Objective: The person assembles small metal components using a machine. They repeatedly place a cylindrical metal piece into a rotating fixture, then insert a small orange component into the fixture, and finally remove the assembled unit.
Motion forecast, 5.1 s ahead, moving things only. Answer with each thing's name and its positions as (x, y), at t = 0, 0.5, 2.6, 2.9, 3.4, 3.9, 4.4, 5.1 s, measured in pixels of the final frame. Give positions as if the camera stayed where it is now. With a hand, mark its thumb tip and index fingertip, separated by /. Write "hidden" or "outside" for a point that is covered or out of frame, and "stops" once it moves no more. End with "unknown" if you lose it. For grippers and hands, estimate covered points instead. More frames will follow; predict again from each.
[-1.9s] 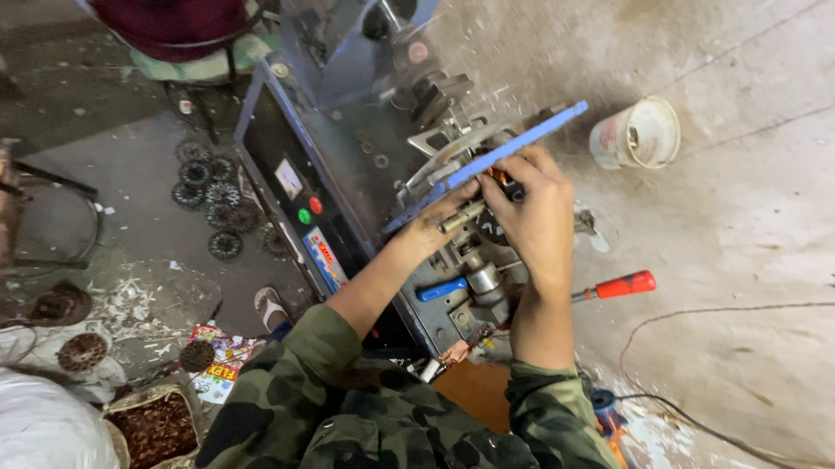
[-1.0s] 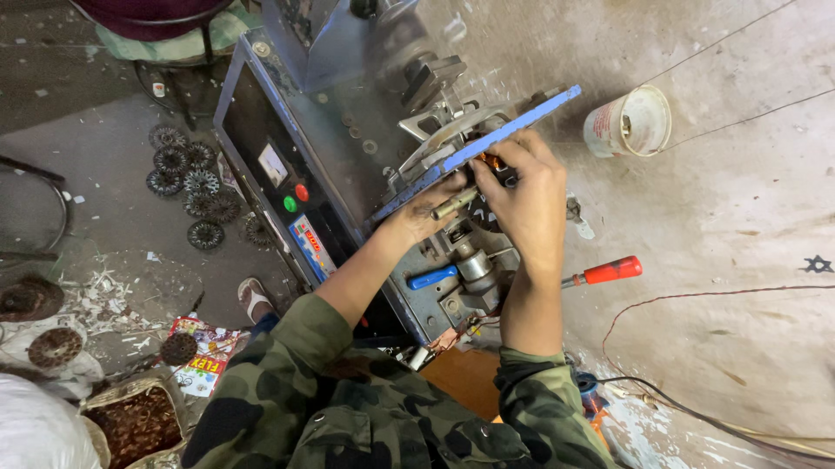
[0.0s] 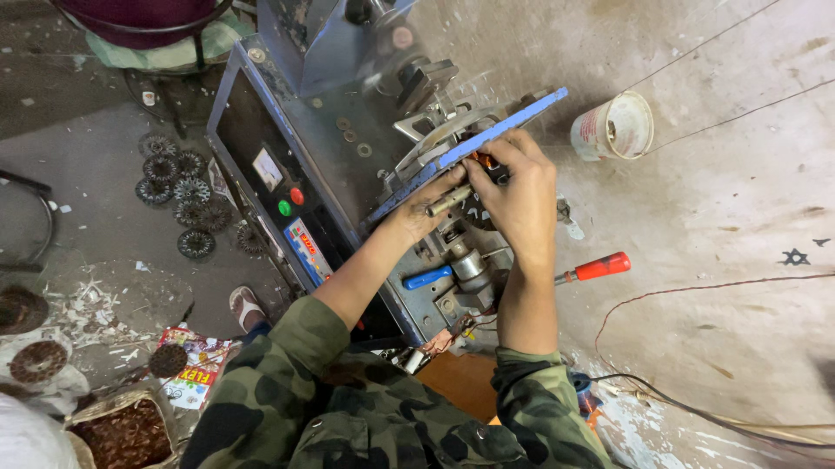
perforated L-shaped metal winding arm: hidden hidden hidden (325, 84) (357, 86) (348, 81) stops
left hand: (457, 173)/(463, 163) (456, 174)/(459, 159) (289, 198)/(302, 190) (285, 119)/(290, 108) (367, 57)/(403, 53) (377, 111)/(354, 45) (403, 238)/(409, 210) (467, 211)/(444, 169)

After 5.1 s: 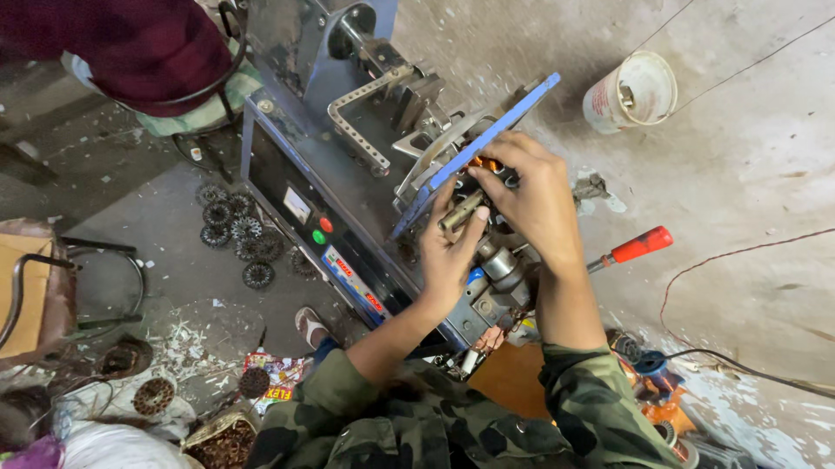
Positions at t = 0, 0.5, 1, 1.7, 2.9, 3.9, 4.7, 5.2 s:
black slotted stator with shaft and copper windings: (488, 193) (502, 202) (499, 204) (504, 207) (505, 202) (493, 210) (491, 205) (505, 197)
left hand: (484, 216)/(456, 177) (486, 227)/(479, 183) (486, 236)/(479, 189) (461, 190)/(486, 174) (458, 203)/(483, 171) (325, 258)/(314, 244) (445, 228)/(462, 210) (480, 188)/(491, 169)
right hand: (477, 173)/(481, 146) (499, 200)/(531, 174) (493, 193)/(496, 178) (492, 192)/(494, 177) (492, 176)/(497, 166) (488, 185)/(495, 174) (478, 179)/(490, 161) (477, 186)/(488, 165)

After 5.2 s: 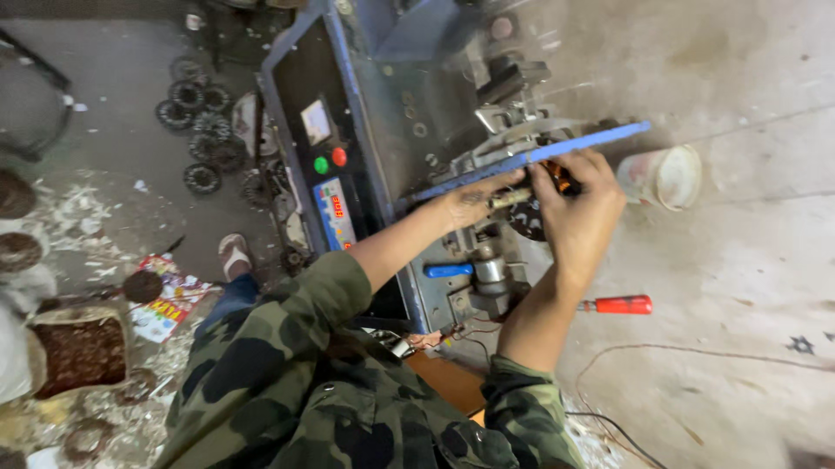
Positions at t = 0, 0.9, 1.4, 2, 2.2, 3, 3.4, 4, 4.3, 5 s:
black slotted stator with shaft and copper windings: (539, 194) (547, 189) (542, 197) (546, 200) (537, 201) (551, 202) (556, 208) (550, 200) (547, 204) (546, 210)
left hand: (511, 180)/(523, 169) (528, 170)/(536, 160) (502, 172)/(503, 172) (514, 171)/(517, 172) (515, 178)/(515, 182) (509, 191)/(508, 188) (512, 190)/(509, 186) (500, 175)/(499, 178) (496, 183)/(497, 182) (501, 194)/(512, 186)
right hand: (537, 167)/(558, 152) (550, 164)/(568, 148) (540, 165)/(555, 148) (537, 168)/(540, 140) (534, 165)/(536, 139) (546, 156)/(544, 132) (545, 175)/(554, 151) (549, 183)/(566, 161) (551, 181)/(567, 165) (556, 172)/(564, 144)

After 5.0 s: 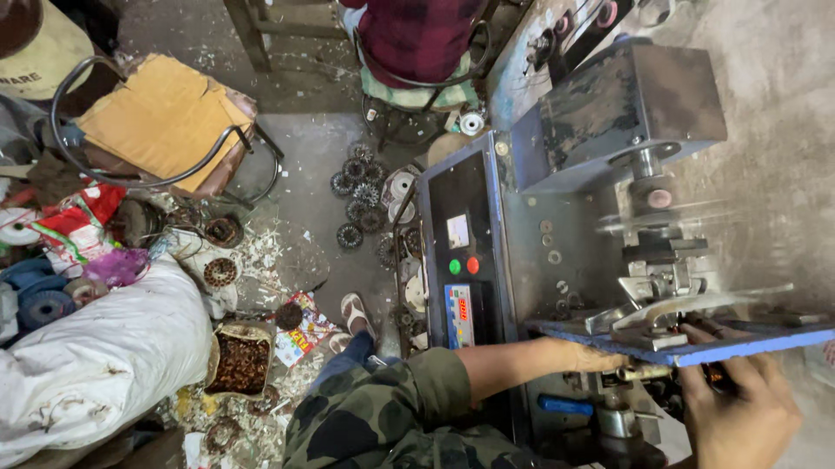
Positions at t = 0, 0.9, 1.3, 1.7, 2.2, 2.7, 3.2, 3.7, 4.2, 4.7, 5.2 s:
black slotted stator with shaft and copper windings: (678, 374) (676, 370) (661, 362) (664, 368) (666, 377) (671, 365) (704, 362) (711, 363) stops
left hand: (626, 325)/(640, 322) (631, 350)/(637, 347) (610, 321)/(622, 318) (607, 308)/(620, 305) (612, 339)/(625, 327) (619, 338)/(639, 323) unknown
right hand: (691, 355)/(705, 332) (690, 344)/(708, 325) (690, 349)/(706, 330) (701, 349)/(722, 329) (694, 356)/(710, 334) (685, 347)/(706, 331) (698, 345)/(716, 324) stops

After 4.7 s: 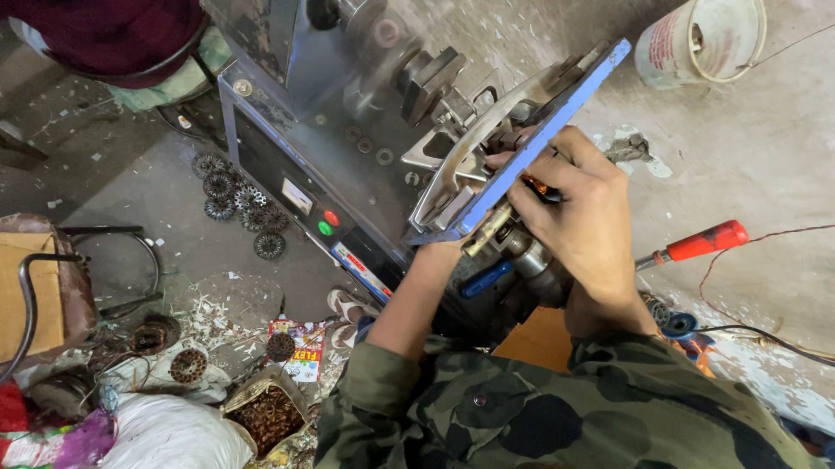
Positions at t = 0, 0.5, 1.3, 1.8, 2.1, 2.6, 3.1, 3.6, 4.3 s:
black slotted stator with shaft and copper windings: (524, 198) (526, 197) (525, 198) (525, 203) (523, 210) (512, 211) (512, 213) (513, 214) (510, 198)
perforated L-shaped metal winding arm: hidden hidden hidden hidden hidden hidden (415, 57) (496, 36) (496, 36)
right hand: (506, 181)/(502, 154) (508, 180)/(505, 153) (508, 182)/(502, 154) (510, 189)/(503, 159) (510, 196)/(503, 165) (500, 197)/(498, 170) (499, 195)/(503, 171) (499, 195)/(502, 168) (501, 179)/(504, 149)

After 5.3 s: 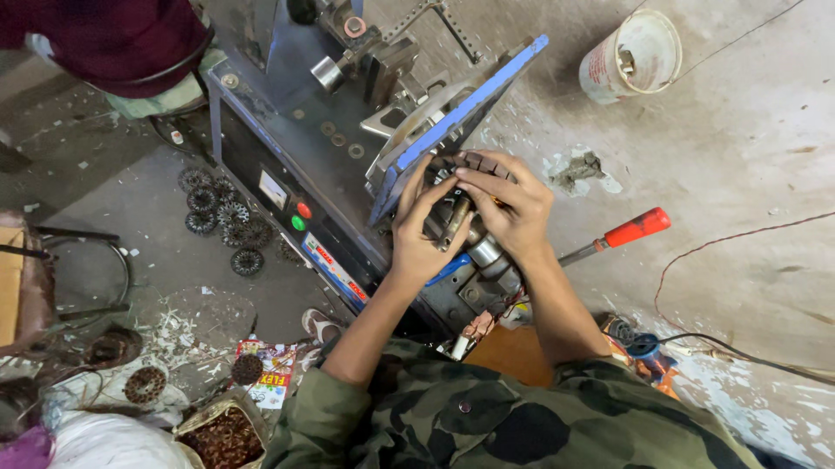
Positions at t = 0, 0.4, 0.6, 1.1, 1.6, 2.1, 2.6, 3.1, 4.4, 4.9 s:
black slotted stator with shaft and copper windings: (470, 195) (503, 209) (508, 190) (503, 175) (517, 159) (516, 154) (519, 153) (518, 150) (492, 187) (497, 177)
left hand: (468, 213)/(453, 174) (490, 218)/(488, 159) (479, 175)/(500, 152) (463, 152)/(480, 138) (483, 138)/(501, 122) (466, 165)/(505, 114) (468, 161)/(508, 110) (480, 138)/(521, 103) (338, 291)/(323, 257) (443, 236)/(456, 212)
right hand: (464, 185)/(466, 170) (506, 197)/(510, 182) (505, 177)/(510, 160) (484, 159)/(486, 142) (494, 144)/(497, 125) (496, 137)/(501, 117) (500, 136)/(504, 116) (494, 134)/(500, 116) (484, 162)/(475, 138) (490, 157)/(479, 129)

